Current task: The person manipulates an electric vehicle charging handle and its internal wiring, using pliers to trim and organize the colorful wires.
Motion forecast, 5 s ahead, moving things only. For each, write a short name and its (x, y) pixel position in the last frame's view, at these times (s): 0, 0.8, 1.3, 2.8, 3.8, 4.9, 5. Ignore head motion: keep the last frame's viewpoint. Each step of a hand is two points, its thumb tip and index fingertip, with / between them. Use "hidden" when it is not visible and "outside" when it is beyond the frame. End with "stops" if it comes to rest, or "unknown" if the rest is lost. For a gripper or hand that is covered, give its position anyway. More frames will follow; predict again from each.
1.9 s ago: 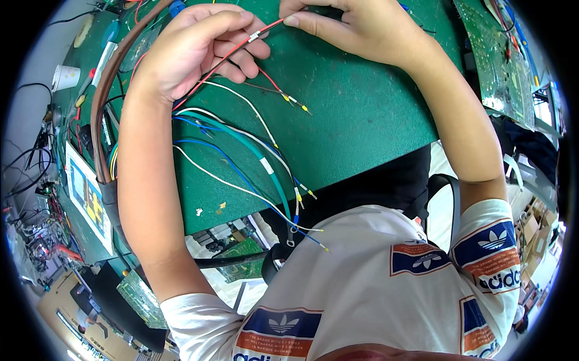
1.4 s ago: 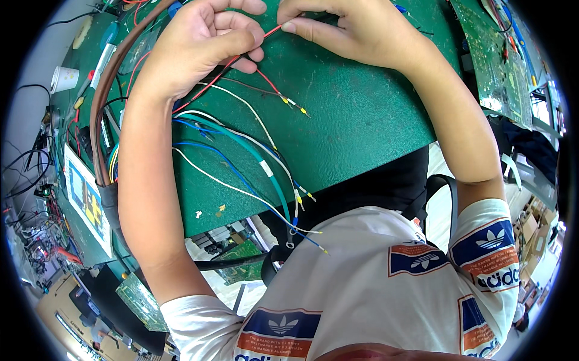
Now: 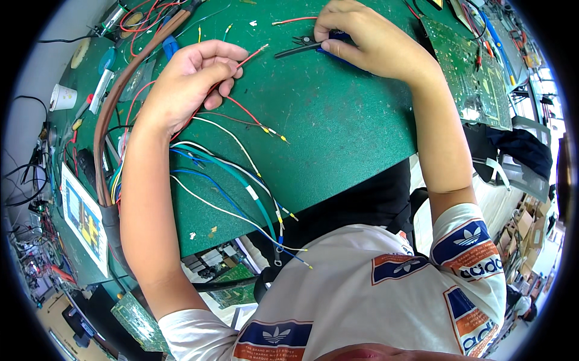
long red harness wire with white label: (246, 60) (253, 60) (254, 60) (244, 49) (247, 55) (226, 87) (226, 89)
black heat-shrink tube: (299, 50) (270, 59) (273, 48) (288, 25) (283, 32) (258, 64) (258, 65)
left hand: (236, 66)/(247, 57) (243, 67)/(252, 64) (247, 67)/(253, 71) (240, 59)/(247, 59) (244, 63)/(249, 62) (238, 59)/(255, 61) (238, 65)/(255, 63)
right hand: (331, 44)/(326, 35) (301, 49)/(297, 37) (300, 38)/(296, 26) (315, 23)/(314, 20) (311, 27)/(309, 20) (278, 54)/(269, 48) (277, 55)/(269, 51)

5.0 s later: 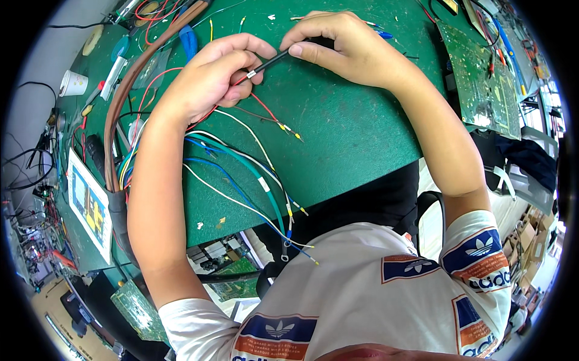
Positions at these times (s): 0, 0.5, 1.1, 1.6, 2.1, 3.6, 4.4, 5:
long red harness wire with white label: (242, 80) (252, 74) (222, 104) (225, 98) (220, 102) (184, 125) (193, 126) (186, 126)
black heat-shrink tube: (275, 59) (277, 61) (285, 80) (283, 73) (284, 73) (267, 80) (258, 76) (267, 66)
left hand: (256, 57)/(273, 56) (250, 83)/(263, 50) (255, 88)/(253, 68) (246, 74)/(253, 77) (248, 85)/(252, 82) (245, 94)/(241, 90) (242, 84)/(266, 78) (260, 67)/(264, 79)
right hand: (295, 49)/(286, 45) (297, 58)/(289, 49) (274, 86)/(268, 79) (275, 80)/(276, 72) (276, 80)/(273, 70) (272, 86)/(262, 79) (271, 85)/(266, 73) (307, 63)/(306, 47)

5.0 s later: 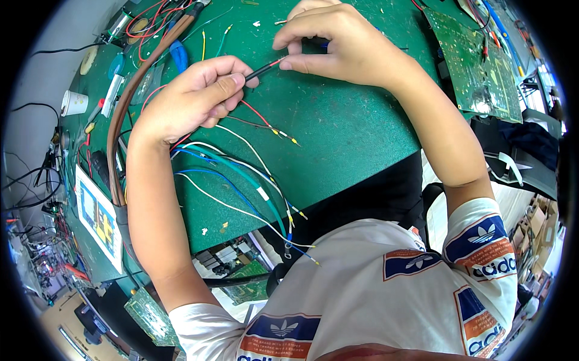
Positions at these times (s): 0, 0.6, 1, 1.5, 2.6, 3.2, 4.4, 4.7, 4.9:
long red harness wire with white label: (184, 138) (261, 76) (260, 73) (265, 72) (271, 83) (277, 93) (258, 55) (275, 62) (275, 61)
short red wire: (282, 22) (282, 22) (282, 22) (282, 22) (299, 23) (304, 87) (295, 56) (309, 52) (312, 51)
left hand: (248, 75)/(254, 86) (244, 85)/(253, 94) (253, 74)/(260, 86) (254, 79)/(255, 91) (258, 91)/(255, 93) (259, 103)/(265, 89) (253, 64)/(263, 60) (269, 67)/(277, 57) (270, 68)/(280, 58)
right hand: (293, 67)/(290, 51) (288, 66)/(289, 59) (287, 64)/(287, 57) (288, 66)/(285, 56) (311, 24)/(304, 20) (319, 91)/(312, 80) (306, 55)/(301, 46) (305, 65)/(300, 52) (302, 62)/(297, 49)

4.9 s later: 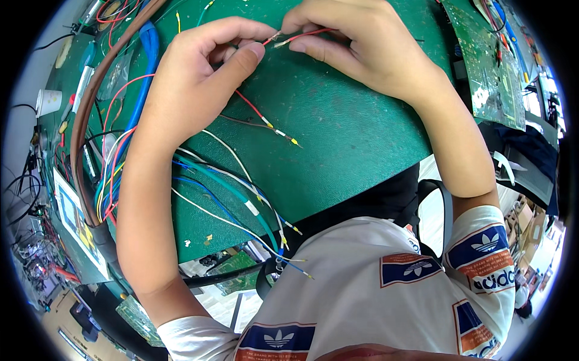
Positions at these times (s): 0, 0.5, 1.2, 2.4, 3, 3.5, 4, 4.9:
long red harness wire with white label: (267, 42) (269, 49) (268, 51) (247, 54) (266, 46) (271, 53) (278, 56) (239, 75)
short red wire: (317, 32) (291, 43) (283, 45) (326, 33) (328, 31) (328, 37) (324, 43) (327, 49)
left hand: (260, 50)/(274, 38) (261, 55)/(273, 43) (264, 58)/(272, 44) (263, 46)/(268, 35) (266, 60)/(265, 40) (262, 63)/(267, 47) (271, 69)/(271, 55) (272, 66)/(266, 56)
right hand: (304, 45)/(298, 28) (304, 47)/(291, 34) (302, 48)/(295, 39) (309, 45)/(299, 30) (304, 45)/(293, 30) (307, 53)/(299, 41) (312, 56)/(306, 49) (304, 59)/(300, 50)

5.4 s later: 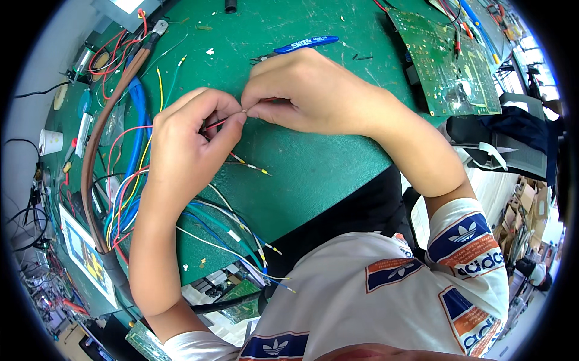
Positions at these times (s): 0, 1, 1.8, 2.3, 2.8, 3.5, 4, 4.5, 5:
long red harness wire with white label: (217, 124) (211, 97) (217, 98) (220, 99) stops
short red wire: (271, 100) (269, 74) (453, 21) (436, 20) (421, 23) (379, 39) (404, 33) stops
large green circuit board: (445, 65) (445, 65) (445, 65) (445, 65) (445, 65) (445, 65) (445, 65) (429, 63) (429, 63)
left hand: (237, 119)/(231, 111) (214, 100)/(208, 103) (215, 106)/(214, 99) (217, 107)/(216, 101) (220, 107)/(218, 100) (222, 108)/(220, 102) (221, 108)/(219, 102) stops
right hand: (260, 111)/(258, 105) (267, 93)/(261, 80) (424, 25)/(411, 24) (412, 28)/(404, 26) (405, 35)/(400, 27) (388, 39)/(388, 37) (418, 47)/(415, 19) (482, 63)/(482, 69) (476, 59)/(480, 73)

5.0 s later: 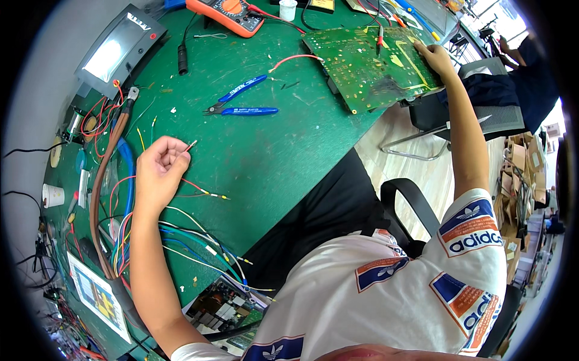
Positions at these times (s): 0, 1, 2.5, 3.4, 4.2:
long red harness wire with white label: (187, 149) (162, 144) (171, 132) (174, 142) (174, 143)
short red wire: (295, 56) (211, 108) (212, 116) (196, 122) (209, 108)
large green circuit board: (373, 65) (323, 101) (292, 108) stops
left hand: (185, 155)/(184, 152) (164, 145)/(166, 143) (165, 136)/(168, 139) (166, 146)/(172, 150) (165, 147)/(171, 153)
right hand: (414, 43)/(424, 55) (391, 68)/(405, 70) (200, 132)/(201, 126) (190, 132)/(199, 124) (189, 127)/(195, 119)

